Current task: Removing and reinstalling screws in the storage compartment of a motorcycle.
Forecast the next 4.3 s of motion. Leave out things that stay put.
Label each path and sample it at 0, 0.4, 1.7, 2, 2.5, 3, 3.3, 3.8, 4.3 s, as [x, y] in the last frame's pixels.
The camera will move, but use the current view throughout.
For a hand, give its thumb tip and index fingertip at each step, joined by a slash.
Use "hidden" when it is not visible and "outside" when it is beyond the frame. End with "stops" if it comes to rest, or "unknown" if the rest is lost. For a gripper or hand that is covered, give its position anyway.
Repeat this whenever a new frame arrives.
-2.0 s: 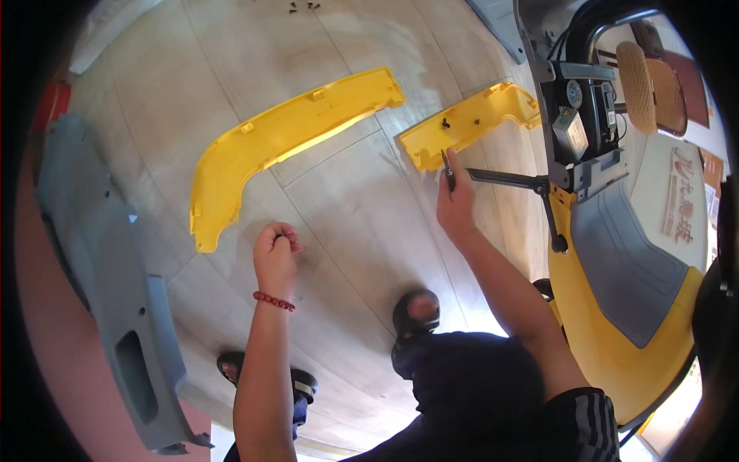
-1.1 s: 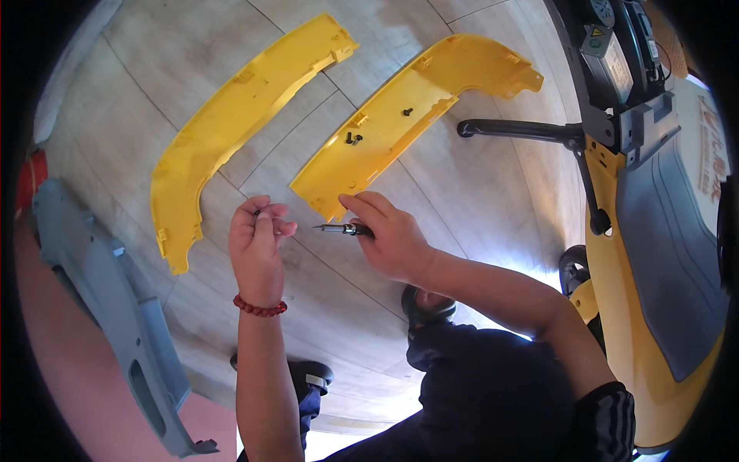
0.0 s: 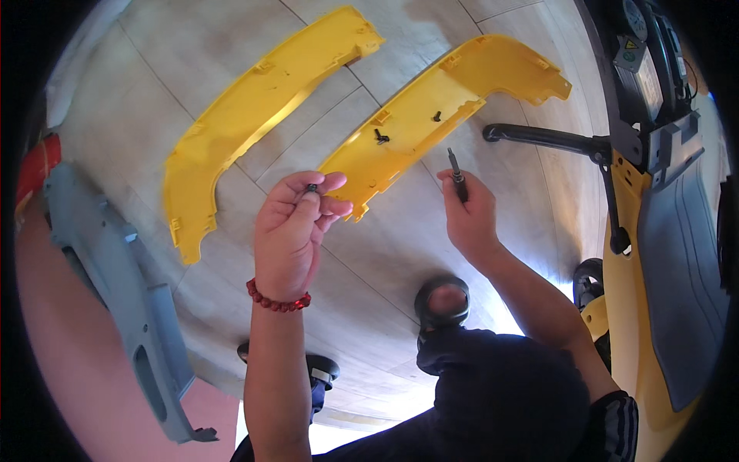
black-handled screwdriver: [457, 177] [453, 179] [466, 175] [465, 177] [461, 177] [452, 177] [474, 175] stops
small black screw: [312, 188] [314, 182] [263, 191] [257, 187] hidden hidden hidden [268, 192] [270, 193]
left hand: [310, 194]/[317, 175] [310, 191]/[324, 171] [267, 191]/[273, 189] [258, 189]/[269, 194] [261, 192]/[268, 198] [253, 194]/[260, 200] [277, 189]/[281, 194] [275, 194]/[282, 191] [275, 199]/[280, 192]
right hand: [447, 184]/[443, 180] [443, 186]/[442, 184] [450, 176]/[447, 187] [450, 179]/[448, 190] [447, 180]/[447, 193] [438, 178]/[440, 190] [457, 176]/[453, 188] stops

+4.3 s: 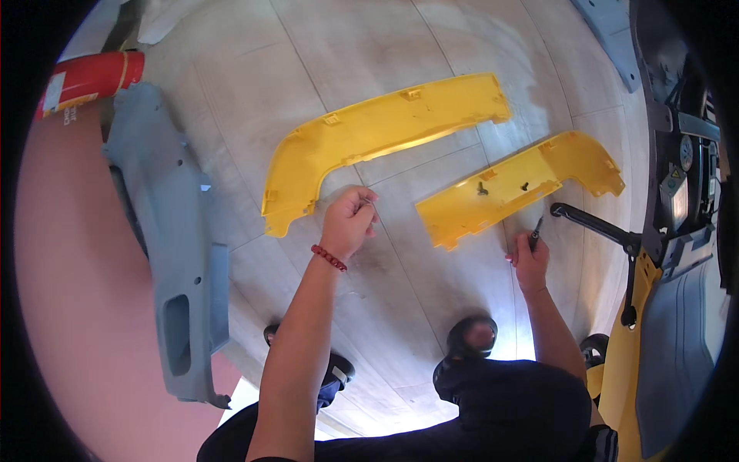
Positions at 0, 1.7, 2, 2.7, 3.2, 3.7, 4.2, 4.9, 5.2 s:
black-handled screwdriver: [535, 236] [529, 238] [525, 237] [520, 230] [525, 229] [530, 229] [539, 226] outside hidden
small black screw: [366, 200] hidden hidden [365, 205] [366, 199] [361, 237] [356, 280] hidden hidden
left hand: [369, 207]/[376, 202] [363, 194]/[367, 207] [368, 200]/[367, 208] [362, 205]/[369, 199] [364, 202]/[369, 201] [363, 198]/[370, 204] [364, 283]/[366, 275] outside unknown
right hand: [521, 233]/[514, 241] [516, 234]/[509, 243] [512, 233]/[507, 244] [509, 231]/[505, 243] [513, 230]/[505, 238] [516, 228]/[507, 237] [528, 228]/[520, 239] outside unknown

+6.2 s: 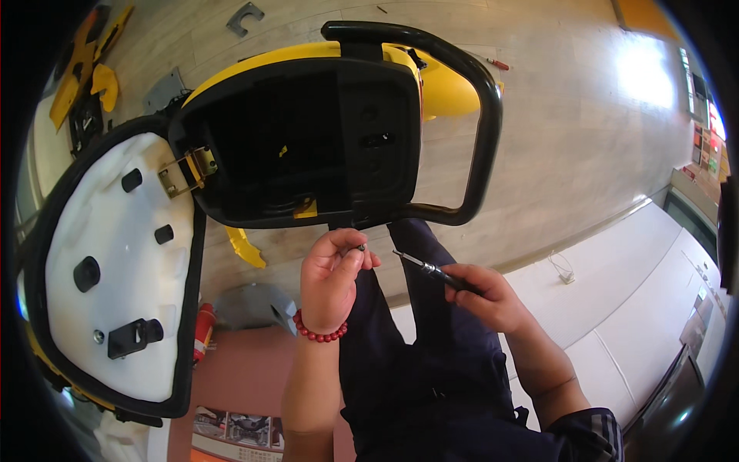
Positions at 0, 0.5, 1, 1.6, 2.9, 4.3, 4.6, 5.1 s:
black-handled screwdriver: [435, 271] [409, 260] [407, 259] [401, 265] [383, 270] stops
small black screw: [361, 247] [346, 235] [340, 240] [327, 242] [266, 245] [274, 244] [281, 246] [291, 241]
left hand: [356, 255]/[361, 239] [336, 236]/[347, 231] [335, 241]/[339, 230] [321, 247]/[324, 235] [264, 251]/[254, 226] [268, 247]/[269, 235] [274, 246]/[276, 235] [290, 248]/[288, 235]
right hand: [461, 297]/[442, 273] [437, 295]/[425, 266] [430, 292]/[422, 266] [421, 296]/[413, 272] [401, 296]/[394, 273] [397, 296]/[389, 272] [401, 297]/[392, 272] [404, 296]/[396, 271]

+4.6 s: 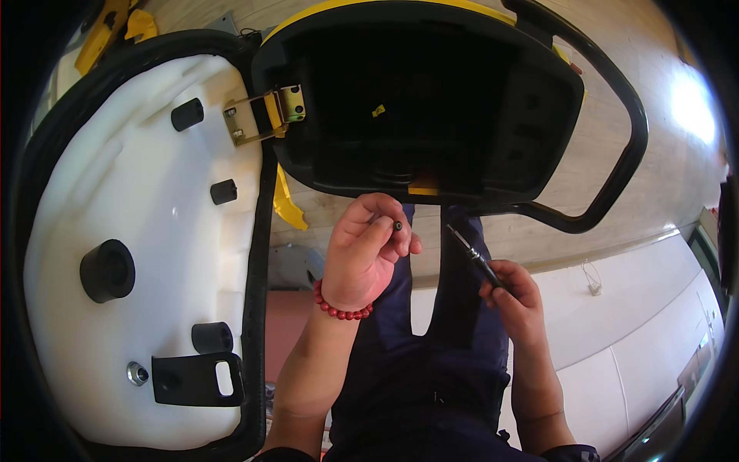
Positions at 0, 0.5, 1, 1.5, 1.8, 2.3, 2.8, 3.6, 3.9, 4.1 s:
black-handled screwdriver: [477, 259] [481, 257] [553, 229] [553, 226] [550, 229] [544, 233] [548, 231] [572, 197] [570, 180] [570, 167]
small black screw: [397, 225] [411, 221] [513, 154] [523, 173] [524, 172] [513, 181] [517, 177] [533, 135] [528, 120] [522, 109]
left hand: [384, 223]/[394, 210] [407, 229]/[410, 213] [505, 157]/[515, 140] [515, 167]/[523, 154] [516, 168]/[518, 154] [507, 180]/[509, 163] [513, 177]/[513, 160] [527, 136]/[529, 129] [521, 123]/[527, 120] [517, 117]/[524, 116]
right hand: [496, 292]/[489, 265] [501, 293]/[495, 265] [564, 280]/[565, 243] [570, 267]/[572, 238] [567, 267]/[567, 238] [565, 269]/[562, 242] [575, 268]/[562, 242] [584, 244]/[594, 208] [583, 229]/[591, 191] [585, 216]/[590, 178]

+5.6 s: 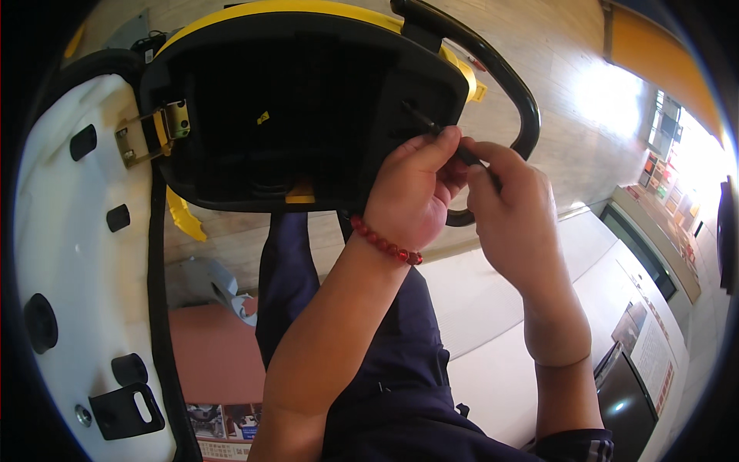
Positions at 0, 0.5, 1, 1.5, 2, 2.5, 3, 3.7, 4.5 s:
black-handled screwdriver: [458, 149] [456, 156] [463, 149] [466, 139] [460, 156] [453, 140] [462, 134] [461, 141] [456, 157]
left hand: [443, 129]/[462, 134] [442, 128]/[459, 136] [447, 125]/[462, 133] [451, 128]/[465, 125] [437, 131]/[457, 139] [424, 112]/[444, 116] [443, 122]/[459, 123] [443, 108]/[455, 121] [441, 120]/[452, 126]
right hand: [482, 173]/[474, 152] [479, 194]/[473, 150] [487, 184]/[489, 145] [487, 163]/[500, 172] [461, 185]/[485, 188] [473, 144]/[479, 153] [496, 151]/[477, 154] [483, 177]/[499, 163] [466, 188]/[480, 205]

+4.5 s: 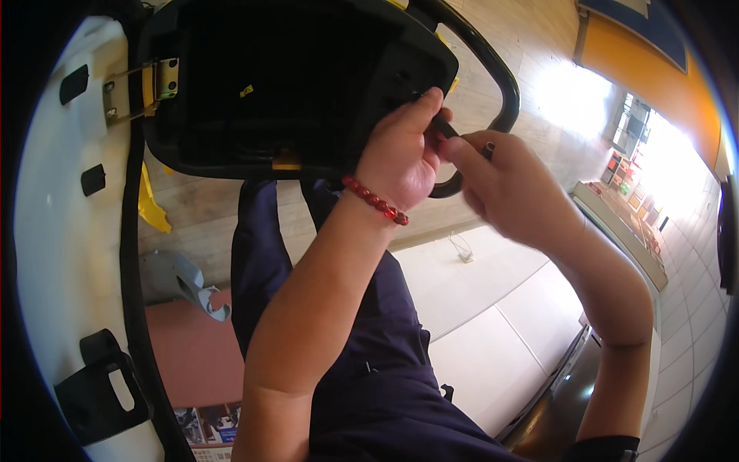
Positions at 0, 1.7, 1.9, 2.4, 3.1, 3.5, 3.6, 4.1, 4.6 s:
black-handled screwdriver: [443, 126] [450, 108] [457, 112] [447, 109] [450, 112] [445, 110] [440, 119] [439, 105] [439, 115]
left hand: [428, 93]/[438, 100] [430, 82]/[446, 95] [435, 79]/[451, 92] [429, 93]/[441, 97] [429, 74]/[441, 85] [429, 88]/[444, 92] [428, 91]/[444, 94] [422, 78]/[447, 88] [418, 94]/[434, 90]
right hand: [455, 151]/[465, 171] [474, 130]/[487, 117] [470, 140]/[485, 133] [466, 159]/[473, 116] [481, 154]/[491, 134] [469, 156]/[470, 115] [476, 161]/[466, 116] [448, 124]/[445, 122] [436, 125]/[444, 110]

